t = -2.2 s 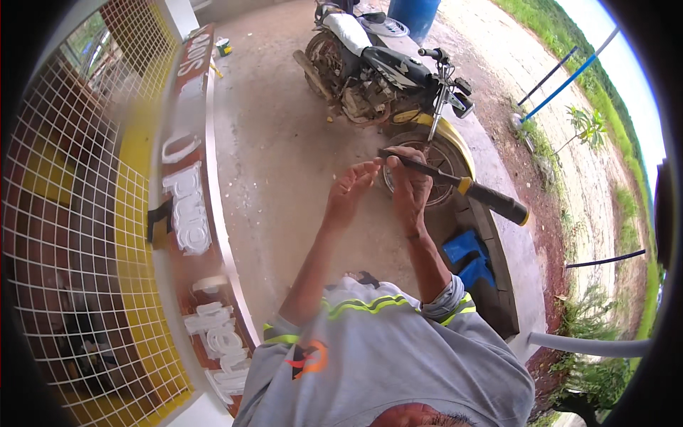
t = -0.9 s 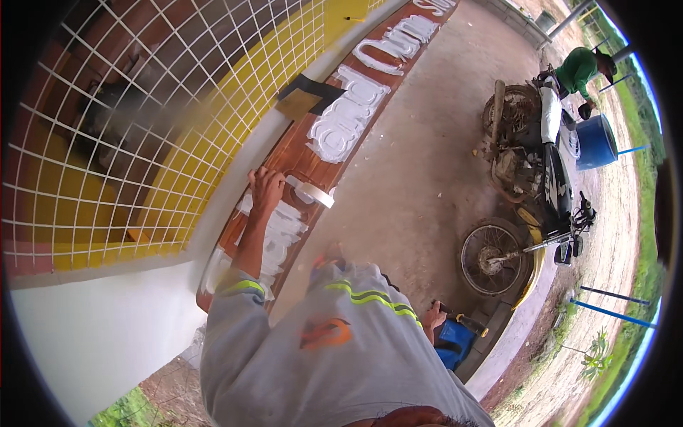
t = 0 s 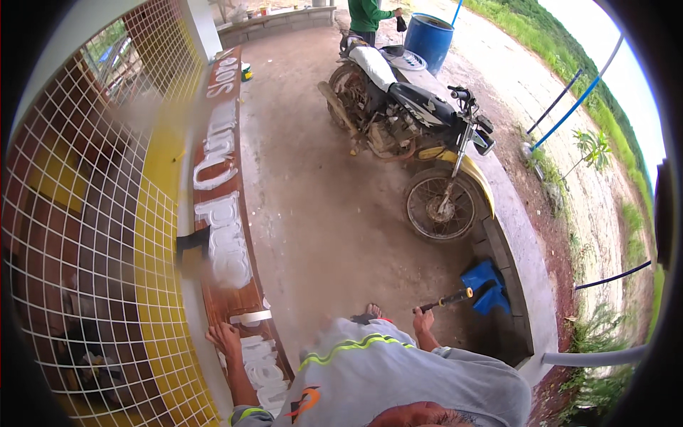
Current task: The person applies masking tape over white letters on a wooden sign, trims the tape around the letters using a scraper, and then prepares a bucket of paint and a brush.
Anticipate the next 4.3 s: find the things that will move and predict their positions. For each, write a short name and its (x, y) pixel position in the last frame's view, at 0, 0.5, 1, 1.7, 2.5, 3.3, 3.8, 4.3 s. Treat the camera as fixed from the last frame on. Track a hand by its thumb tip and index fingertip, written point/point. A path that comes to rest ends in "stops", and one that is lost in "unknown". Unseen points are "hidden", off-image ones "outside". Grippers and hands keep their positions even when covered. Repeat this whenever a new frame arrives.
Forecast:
scraper with black and yellow handle: (446, 300) (446, 291) (440, 287) (401, 237) (388, 225) (351, 225) (405, 237) (383, 235)
left hand: (230, 327)/(228, 327) (202, 316)/(202, 318) (286, 272)/(295, 278) (208, 324)/(219, 329) (269, 274)/(277, 276) (273, 231)/(281, 241) (277, 221)/(281, 225) (274, 232)/(280, 236)
right hand: (417, 305)/(418, 307) (417, 300)/(420, 301) (408, 289)/(410, 290) (362, 241)/(365, 242) (371, 225)/(374, 228) (345, 221)/(347, 218) (391, 242)/(393, 247) (379, 239)/(383, 243)

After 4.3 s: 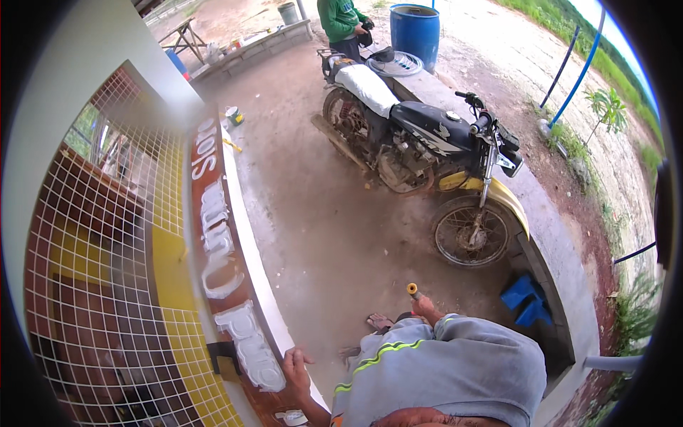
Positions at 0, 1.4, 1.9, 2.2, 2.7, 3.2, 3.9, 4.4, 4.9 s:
scraper with black and yellow handle: (414, 291) (434, 284) (434, 273) (399, 252) (358, 268) (363, 273) (307, 292) (246, 374) (245, 403)
left hand: (297, 349)/(305, 348) (292, 360)/(299, 360) (372, 385)/(373, 378) (303, 423)/(309, 417) (289, 422)/(285, 419) (297, 416)/(281, 407) (305, 420)/(284, 415) (300, 419)/(300, 425) (289, 415)/(286, 418)
right hand: (410, 298)/(416, 299) (424, 289)/(427, 290) (416, 283)/(420, 286) (388, 278)/(395, 283) (354, 301)/(360, 304) (362, 301)/(369, 302) (291, 320)/(295, 319) (271, 397)/(270, 397) (277, 411)/(275, 411)

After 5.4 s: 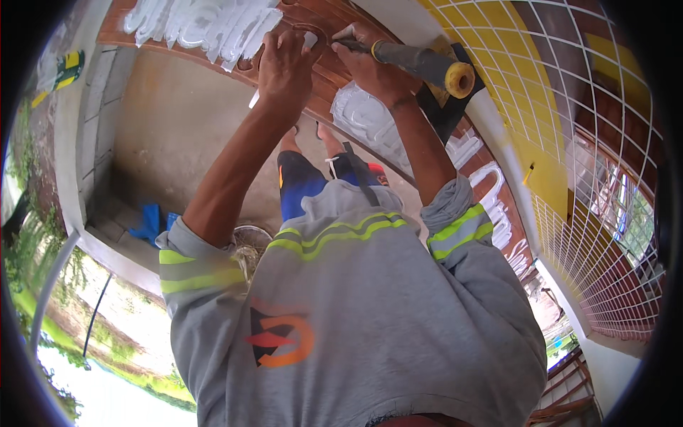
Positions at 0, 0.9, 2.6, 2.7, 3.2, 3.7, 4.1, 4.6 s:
scraper with black and yellow handle: (400, 57) (320, 25) hidden hidden hidden (320, 35) (335, 26) (321, 27)
left hand: (300, 65)/(310, 42) (305, 61)/(300, 47) (306, 61)/(292, 53) (308, 60)/(295, 52) (311, 57)/(295, 52) (306, 59)/(296, 46) stops
right hand: (338, 46)/(339, 42) (306, 34)/(313, 35) (298, 37)/(307, 32) (299, 42)/(308, 34) (304, 38)/(317, 34) (310, 39)/(316, 43) (309, 40)/(316, 36) (305, 36)/(310, 38)

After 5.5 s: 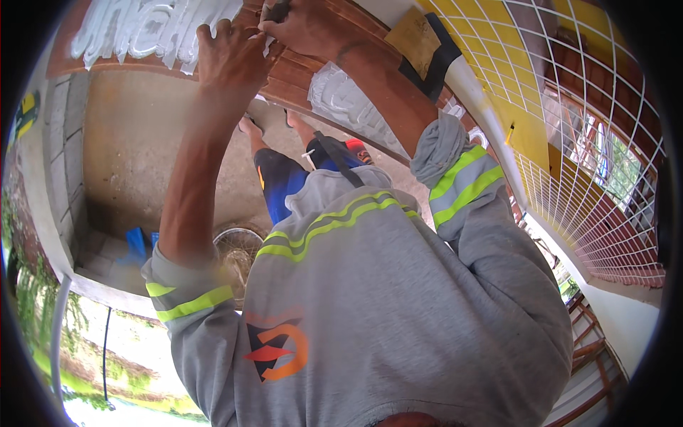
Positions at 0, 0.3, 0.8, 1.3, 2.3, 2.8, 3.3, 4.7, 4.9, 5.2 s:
scraper with black and yellow handle: (280, 9) outside (394, 131) (311, 254) (325, 360) (318, 158) (285, 12) outside outside outside
roll of masking tape: hidden hidden hidden hidden hidden hidden (222, 127) (216, 51) (218, 54) (210, 59)
left hand: (275, 49)/(257, 35) (273, 48)/(256, 34) (214, 150)/(228, 107) (188, 162)/(213, 107) (290, 346)/(315, 346) (241, 214)/(263, 180) (240, 106)/(246, 82) (255, 14)/(259, 16) (255, 17)/(250, 24) (250, 18)/(249, 27)
right hand: (264, 22)/(271, 22) (262, 25)/(271, 21) (326, 96)/(325, 86) (298, 192)/(298, 182) (310, 352)/(312, 349) (292, 205)/(300, 209) (282, 50)/(298, 54) (283, 28)/(291, 28) (284, 31)/(293, 31) (288, 27)/(300, 29)

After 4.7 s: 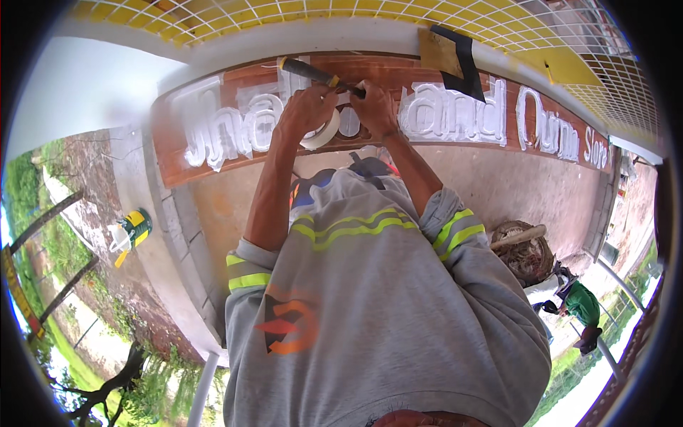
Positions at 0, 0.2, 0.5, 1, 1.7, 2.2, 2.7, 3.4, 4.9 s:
scraper with black and yellow handle: (322, 77) (326, 78) (330, 74) (338, 80) (361, 52) (355, 61) (344, 72) (333, 70) (332, 72)
roll of masking tape: (320, 128) (322, 130) (320, 135) (342, 131) (341, 148) (332, 168) (310, 137) (314, 127) (318, 132)
left hand: (332, 93)/(333, 93) (334, 95)/(330, 101) (332, 97)/(332, 104) (339, 118)/(339, 98) (340, 144)/(334, 119) (331, 143)/(339, 134) (318, 131)/(328, 117) (324, 116)/(342, 100) (320, 117)/(337, 100)
right hand: (353, 94)/(358, 91) (355, 95)/(360, 92) (357, 92)/(364, 89) (357, 102)/(362, 101) (365, 99)/(370, 103) (364, 98)/(370, 101) (357, 102)/(363, 103) (354, 94)/(364, 87) (357, 95)/(362, 89)

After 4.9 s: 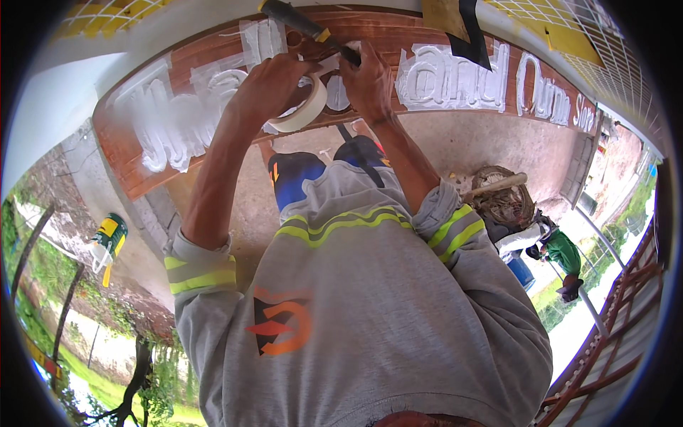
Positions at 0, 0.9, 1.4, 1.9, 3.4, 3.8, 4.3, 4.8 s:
scraper with black and yellow handle: (312, 30) (314, 36) (311, 38) (308, 37) (314, 31) (324, 36) (320, 31) (338, 18)
roll of masking tape: (299, 105) (302, 108) (307, 110) (306, 110) (303, 104) (315, 107) (315, 106) (300, 109)
left hand: (299, 86)/(319, 64) (306, 90)/(312, 71) (308, 90)/(324, 66) (306, 89)/(322, 66) (307, 88)/(316, 68) (314, 91)/(323, 72) (316, 84)/(329, 64) (303, 90)/(322, 66)

